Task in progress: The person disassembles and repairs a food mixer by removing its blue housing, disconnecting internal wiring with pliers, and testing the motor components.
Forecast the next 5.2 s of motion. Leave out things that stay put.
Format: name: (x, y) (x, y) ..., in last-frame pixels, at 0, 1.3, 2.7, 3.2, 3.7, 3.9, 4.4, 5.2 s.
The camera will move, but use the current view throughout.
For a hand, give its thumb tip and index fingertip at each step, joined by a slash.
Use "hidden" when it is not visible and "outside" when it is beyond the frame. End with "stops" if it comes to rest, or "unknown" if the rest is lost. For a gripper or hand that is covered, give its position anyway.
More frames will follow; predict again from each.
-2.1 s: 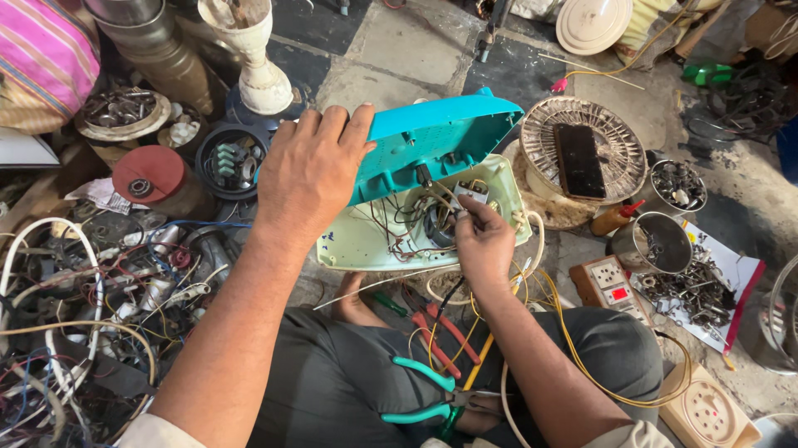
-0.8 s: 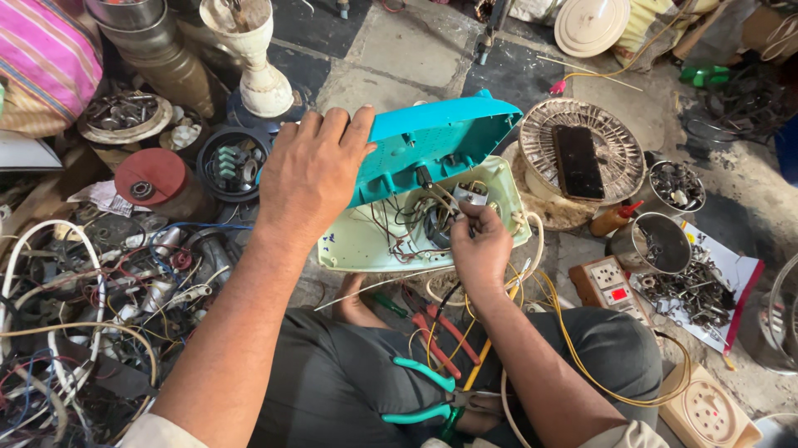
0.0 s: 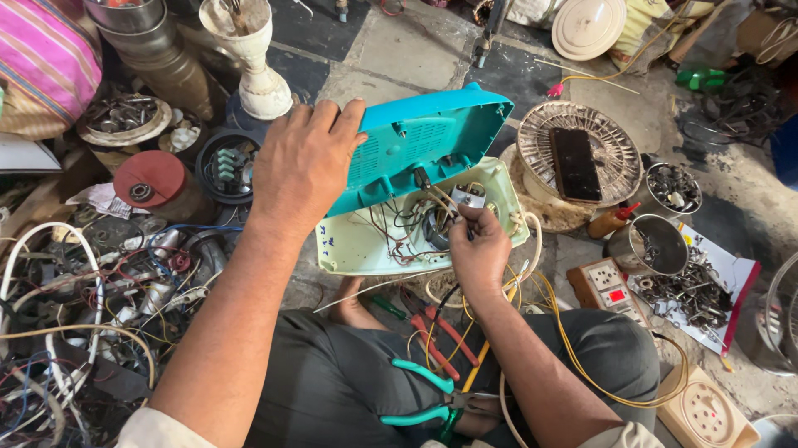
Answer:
teal mixer base cover: (414, 143) (416, 141) (438, 153) (434, 166) (401, 151) (416, 172) (413, 181) (482, 127)
test probes with yellow leads: (456, 214) (456, 213) (644, 340) (665, 340) (666, 330) (666, 325) (667, 307) (667, 307)
left hand: (365, 141)/(357, 102) (367, 140)/(360, 100) (376, 163)/(376, 121) (367, 169)/(381, 141) (323, 168)/(340, 143) (361, 189)/(371, 172) (359, 210)/(349, 181) (405, 259)/(405, 243)
right hand: (458, 219)/(460, 210) (459, 220)/(462, 211) (641, 332)/(646, 324) (645, 321)/(667, 325) unknown

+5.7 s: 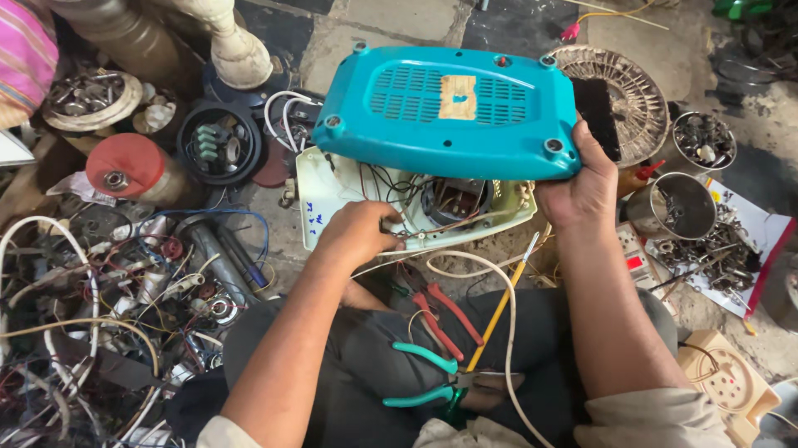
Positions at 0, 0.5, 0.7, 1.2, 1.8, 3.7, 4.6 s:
teal mixer base cover: (449, 109) (453, 111) (466, 110) (460, 117) (429, 144) (453, 158) (426, 169)
pale green mixer body with motor and cord: (411, 205) (414, 206) (418, 204) (419, 209) (411, 244) stops
left hand: (398, 246)/(395, 223) (392, 241)/(398, 235) (389, 239)/(407, 233) (394, 244)/(408, 232) (271, 200)/(278, 178) (328, 196)/(346, 195) (184, 92)/(163, 77)
right hand: (585, 122)/(567, 106) (588, 122)/(571, 101) (600, 123)/(583, 101) (598, 130)/(578, 107) (562, 148)/(541, 129) (549, 131)/(544, 117) (524, 137)/(524, 130)

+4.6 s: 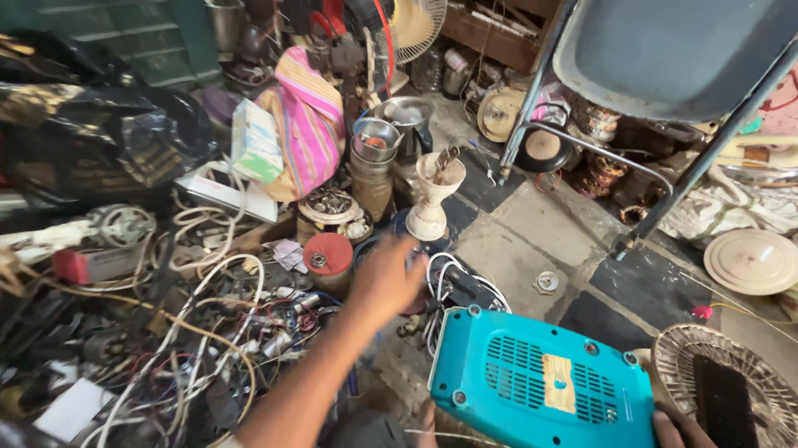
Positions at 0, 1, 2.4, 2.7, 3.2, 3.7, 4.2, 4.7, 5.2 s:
teal mixer base cover: (545, 382) (562, 376) (534, 279) stops
pale green mixer body with motor and cord: (435, 355) (435, 355) (519, 371) (522, 368) (529, 392) (546, 406) (557, 430) (616, 354) (590, 403)
left hand: (424, 261)/(414, 246) (459, 329)/(445, 316) (480, 298)/(474, 285) (477, 297)/(473, 285) (470, 302)/(442, 322) (507, 324)/(498, 322) (481, 440)/(522, 439) (503, 360)/(537, 349) (490, 374)/(530, 364)
right hand: (657, 403)/(656, 395) (711, 407)/(686, 383) (595, 298)/(601, 317) (593, 287)/(604, 302) (645, 399)/(645, 395) (704, 438)/(649, 425) (656, 433)/(627, 420) (750, 392)/(715, 361) (676, 411)/(630, 396)

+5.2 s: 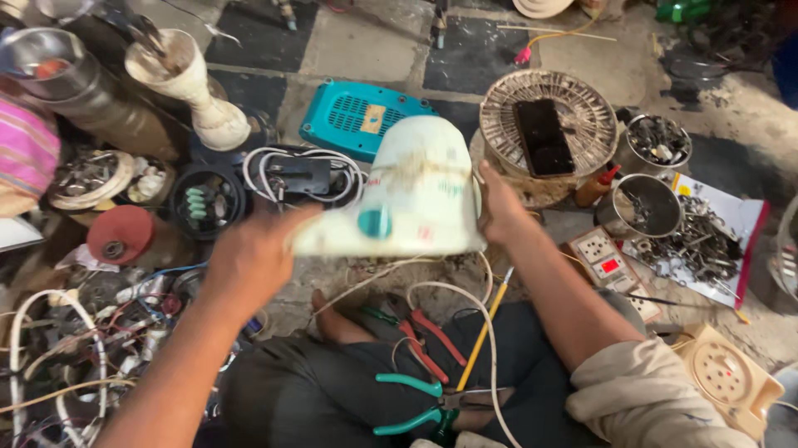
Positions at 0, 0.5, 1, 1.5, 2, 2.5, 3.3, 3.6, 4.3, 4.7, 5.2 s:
pale green mixer body with motor and cord: (401, 205) (379, 216) (379, 200) (389, 197) (376, 198) (380, 202) (386, 209) (378, 209) (378, 204) (376, 211) (366, 218)
green-handled screwdriver: (380, 315) (380, 315) (380, 315) (380, 315) (374, 320) (369, 324) (485, 202) (428, 193) (424, 187) (482, 186) (400, 209)
left hand: (286, 244)/(312, 212) (322, 153)/(321, 133) (319, 132)/(316, 115) (337, 122)/(338, 105) (325, 135)/(318, 117) unknown
right hand: (480, 163)/(450, 174) (467, 176)/(449, 192) (461, 179)/(443, 190) (468, 181)/(450, 192) (472, 188)/(469, 189) (402, 344)/(391, 339) (473, 205)/(481, 196) (429, 197)/(432, 183) (428, 191)/(428, 180) (510, 154)/(502, 170) (413, 202)/(422, 193)

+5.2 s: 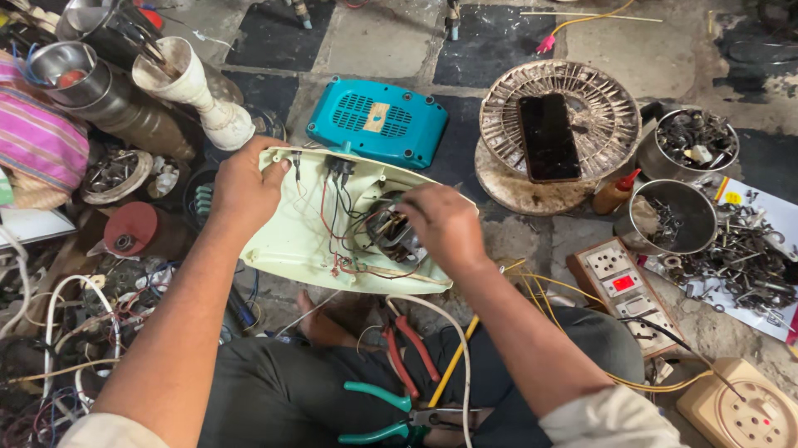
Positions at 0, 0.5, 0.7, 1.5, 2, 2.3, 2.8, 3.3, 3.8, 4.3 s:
pale green mixer body with motor and cord: (355, 221) (360, 223) (388, 217) (388, 223) (392, 216) (408, 219) (402, 176) (370, 148) (361, 112) (494, 273)
green-handled screwdriver: (401, 209) (399, 219) (525, 216) (480, 162) (488, 145) (487, 150) (540, 94) (539, 57) (596, 61) (362, 382)
left hand: (286, 163)/(283, 148) (304, 158)/(302, 141) (352, 183)/(365, 159) (395, 252)/(360, 198) (444, 239)/(375, 177) (382, 246)/(356, 215) (303, 207)/(324, 212) (255, 184)/(278, 188) (214, 99)/(229, 104) (479, 434)/(497, 408)
right hand: (400, 207)/(410, 198) (403, 220)/(403, 210) (547, 192)/(528, 201) (450, 179)/(469, 181) (459, 171)/(471, 166) (462, 171)/(475, 165) (494, 116)/(507, 118) (496, 66)/(499, 71) (550, 62)/(529, 60) (539, 244)/(506, 231)

